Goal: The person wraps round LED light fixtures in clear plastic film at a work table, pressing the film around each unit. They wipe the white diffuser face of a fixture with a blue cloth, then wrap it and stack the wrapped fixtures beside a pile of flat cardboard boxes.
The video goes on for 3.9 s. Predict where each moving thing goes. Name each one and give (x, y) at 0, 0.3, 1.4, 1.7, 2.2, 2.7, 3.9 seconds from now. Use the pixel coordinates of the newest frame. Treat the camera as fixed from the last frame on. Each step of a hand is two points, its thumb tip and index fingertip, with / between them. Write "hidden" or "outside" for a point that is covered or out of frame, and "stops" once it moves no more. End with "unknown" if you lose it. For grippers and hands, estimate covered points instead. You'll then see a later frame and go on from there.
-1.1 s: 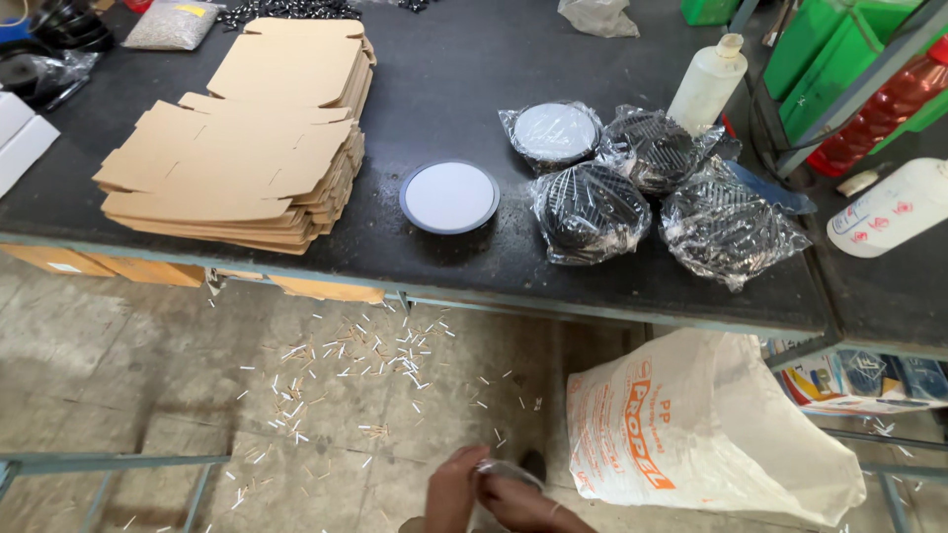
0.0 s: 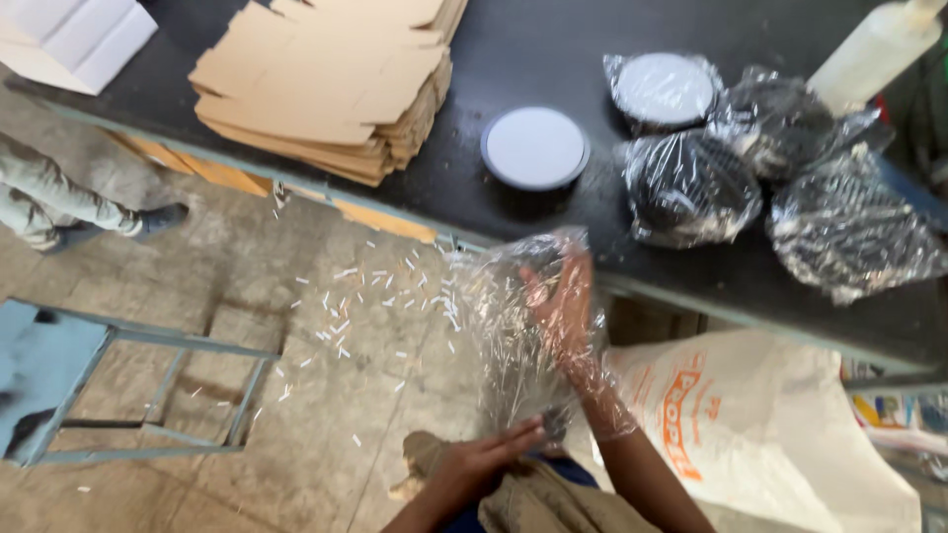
clear plastic bag: (530, 338) (537, 337) (461, 235) (462, 215) (466, 216) (484, 203) (493, 128)
round black LED fixture with white diffuser: (535, 148) (535, 148) (535, 148) (535, 148) (533, 147) (636, 89) (572, 208)
left hand: (500, 465)/(533, 434) (443, 365)/(418, 334) (503, 267)/(459, 212) (508, 252)/(508, 202) (493, 235)/(499, 198) (510, 195)/(510, 159) (575, 159)/(585, 153)
right hand: (521, 271)/(561, 240) (516, 279)/(560, 239) (514, 291)/(509, 223) (547, 253)/(527, 235) (538, 191)/(532, 167) (702, 69)/(694, 83) (622, 230)/(613, 227)

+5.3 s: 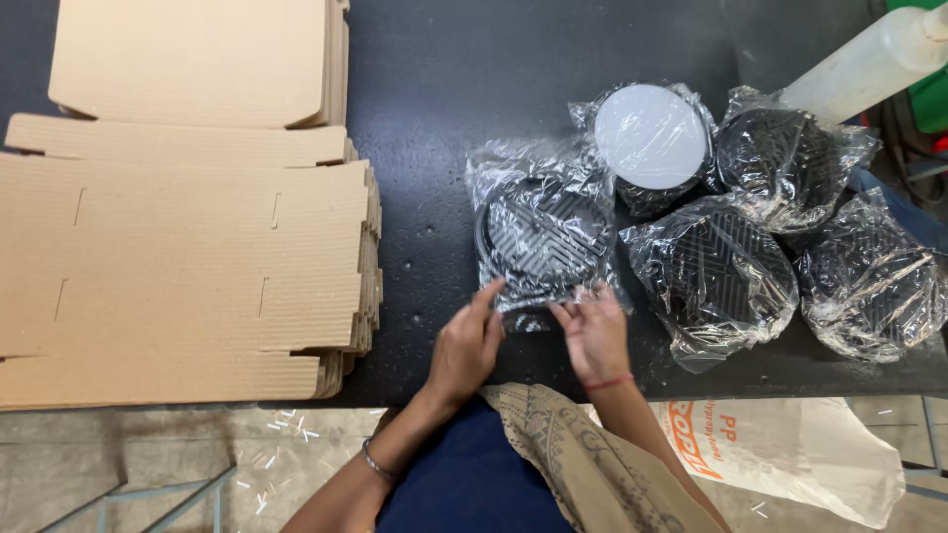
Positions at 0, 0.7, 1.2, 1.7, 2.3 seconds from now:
clear plastic bag: (544, 231) (530, 244) (532, 241) (560, 285) (567, 300)
round black LED fixture with white diffuser: (544, 234) (531, 220) (537, 228) (553, 335) (569, 339)
left hand: (496, 317)/(493, 279) (482, 286)/(511, 239) (537, 288)/(537, 290) (541, 235)/(538, 242) (540, 235)/(537, 238)
right hand: (581, 292)/(587, 273) (563, 276)/(570, 258) (559, 310)/(554, 285) (625, 268)/(601, 261) (585, 276)/(564, 273)

